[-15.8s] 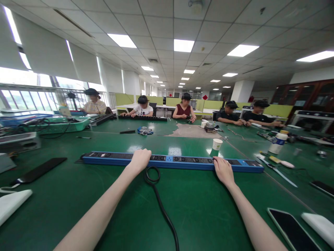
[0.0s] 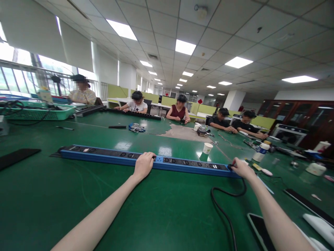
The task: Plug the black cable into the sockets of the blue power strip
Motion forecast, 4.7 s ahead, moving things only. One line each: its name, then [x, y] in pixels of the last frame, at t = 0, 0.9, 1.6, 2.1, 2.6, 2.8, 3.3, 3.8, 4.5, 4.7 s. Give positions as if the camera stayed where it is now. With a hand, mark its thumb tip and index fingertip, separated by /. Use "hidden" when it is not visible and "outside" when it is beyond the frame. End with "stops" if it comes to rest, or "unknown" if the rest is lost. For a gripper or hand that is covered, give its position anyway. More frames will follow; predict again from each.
black power cable with plug: [212, 193] [202, 191] [204, 193] [220, 196] [221, 188] [222, 186] [225, 189] [229, 193] stops
right hand: [231, 166]/[232, 165] [240, 163]/[239, 163] [237, 175]/[233, 173] [246, 167]/[247, 168] unknown

